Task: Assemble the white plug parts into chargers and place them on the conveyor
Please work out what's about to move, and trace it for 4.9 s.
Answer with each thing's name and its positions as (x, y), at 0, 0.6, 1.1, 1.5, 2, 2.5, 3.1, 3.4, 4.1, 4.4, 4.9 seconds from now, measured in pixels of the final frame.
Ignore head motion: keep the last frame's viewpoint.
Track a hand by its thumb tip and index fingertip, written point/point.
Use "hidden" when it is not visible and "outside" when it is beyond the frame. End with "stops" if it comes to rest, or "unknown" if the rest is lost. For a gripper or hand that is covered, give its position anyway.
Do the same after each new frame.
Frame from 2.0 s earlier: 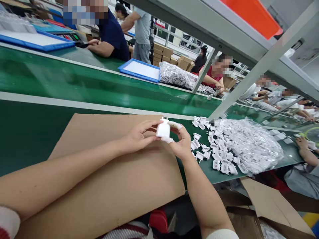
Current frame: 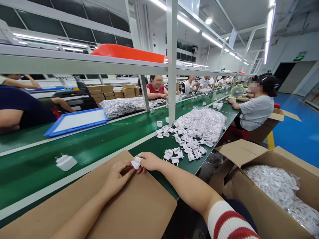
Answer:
white two-pin plug cap: (136, 163) (135, 164) (135, 164) (138, 156) (136, 162) (138, 162) (132, 161) (129, 171) stops
white charger body: (159, 124) (159, 124) (159, 124) (159, 124) (159, 124) (130, 132) (99, 187) (91, 192) (100, 189) (112, 184) (110, 185)
left hand: (135, 168)/(136, 165) (133, 167)/(132, 169) (133, 166)/(133, 166) (130, 168)/(136, 161) (132, 140)/(131, 134) (138, 135)/(136, 133) (134, 177)/(131, 168) (132, 175)/(131, 173) (133, 175)/(133, 174) (131, 177)/(128, 169) (129, 176)/(132, 170)
right hand: (137, 162)/(132, 163) (137, 163)/(137, 165) (136, 165)/(134, 162) (133, 157)/(136, 155) (133, 165)/(134, 159) (141, 161)/(137, 161) (127, 163)/(129, 159) (134, 170)/(127, 172) (137, 168)/(133, 172) (137, 169)/(134, 172) (130, 171)/(126, 164)

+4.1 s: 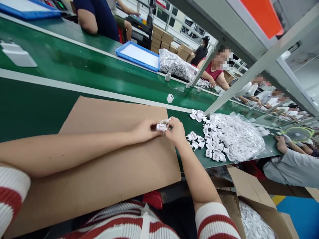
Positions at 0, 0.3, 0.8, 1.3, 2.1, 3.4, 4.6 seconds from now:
white two-pin plug cap: (162, 126) (163, 126) (162, 126) (163, 117) (166, 117) (92, 70) (92, 70)
white charger body: (159, 129) (159, 129) (159, 130) (163, 124) (166, 125) (95, 77) (95, 77)
white charger body: (170, 98) (170, 98) (170, 98) (170, 98) (170, 98) hidden (153, 123)
white two-pin plug cap: hidden hidden hidden hidden hidden (194, 117) (158, 122)
left hand: (164, 133)/(162, 131) (159, 132)/(159, 124) (162, 131)/(163, 128) (163, 126)/(165, 117) (160, 131)/(166, 119) (139, 85)/(124, 79) (159, 128)/(156, 126)
right hand: (167, 130)/(164, 130) (167, 130)/(165, 131) (162, 128)/(162, 121) (161, 131)/(166, 118) (165, 132)/(170, 119) (192, 119)/(191, 114) (159, 124)/(153, 119)

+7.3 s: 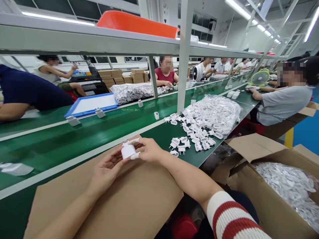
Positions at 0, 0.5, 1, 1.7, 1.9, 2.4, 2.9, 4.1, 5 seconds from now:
white charger body: (129, 152) (119, 133) (113, 130) (95, 137) stops
white two-pin plug cap: (126, 145) (116, 129) (106, 130) (92, 133) stops
white charger body: (157, 116) (157, 116) (157, 116) (137, 122) (133, 139) (114, 162) (109, 165) (111, 164) (115, 132)
white two-pin plug cap: hidden hidden (168, 122) (147, 121) (139, 130) (96, 164) (93, 170) (96, 168) (112, 130)
left hand: (129, 159)/(125, 147) (123, 134)/(112, 130) (123, 126)/(109, 118) (142, 125)/(140, 123) (141, 140)/(141, 137) (134, 159)/(134, 155) (133, 159)/(131, 159) (133, 159)/(130, 153) (121, 134)/(117, 133)
right hand: (134, 157)/(128, 147) (162, 132)/(168, 123) (169, 131)/(168, 127) (158, 126)/(157, 120) (152, 130)/(149, 127) (135, 149)/(132, 147) (139, 152)/(131, 154) (134, 152)/(132, 155) (132, 149)/(133, 138)

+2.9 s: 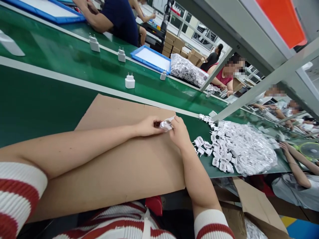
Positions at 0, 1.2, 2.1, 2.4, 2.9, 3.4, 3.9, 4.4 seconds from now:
white charger body: (163, 125) (166, 127) (176, 101) (167, 91) (156, 85) (139, 75) stops
white two-pin plug cap: (168, 125) (169, 125) (175, 97) (167, 88) (157, 81) (140, 69) stops
white two-pin plug cap: hidden hidden hidden hidden hidden (201, 122) (189, 118) (163, 128)
left hand: (167, 131)/(163, 128) (164, 129)/(162, 123) (165, 102)/(161, 98) (161, 94)/(155, 88) (165, 90)/(167, 84) (163, 89)/(165, 86) (165, 93)/(167, 93) (166, 100)/(168, 94)
right hand: (172, 128)/(166, 125) (169, 125)/(166, 126) (169, 122)/(174, 113) (170, 123)/(175, 116) (195, 115)/(200, 112) (200, 125)/(199, 120) (186, 123)/(184, 115) (164, 130)/(160, 128)

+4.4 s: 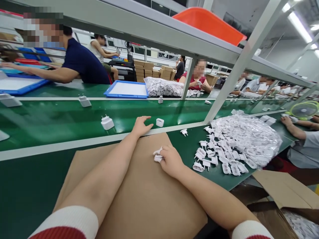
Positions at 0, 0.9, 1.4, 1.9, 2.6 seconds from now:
white charger body: (160, 122) (163, 146) (160, 161) (159, 162) (168, 160)
white two-pin plug cap: (158, 157) (175, 139) (164, 154) stops
left hand: (152, 123)/(151, 117) (162, 146)/(156, 141) (167, 161)/(162, 157) (166, 161)/(161, 159) (164, 162)/(161, 156)
right hand: (160, 158)/(155, 157) (171, 137)/(171, 134) (169, 154)/(157, 153) (167, 155)/(160, 155) (165, 150)/(162, 139)

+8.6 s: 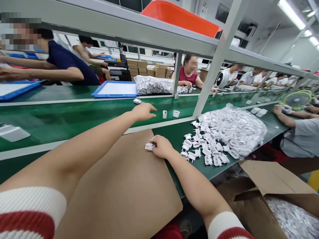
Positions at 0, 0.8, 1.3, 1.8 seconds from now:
white two-pin plug cap: (150, 146) (161, 130) (142, 147) (140, 149)
white charger body: (164, 114) (149, 121) (132, 154) (129, 154)
left hand: (157, 117)/(156, 113) (154, 124)/(152, 121) (143, 155)/(142, 149) (142, 155)/(140, 153)
right hand: (149, 148)/(148, 145) (158, 129)/(160, 128) (140, 149)/(140, 144) (145, 149)/(136, 150)

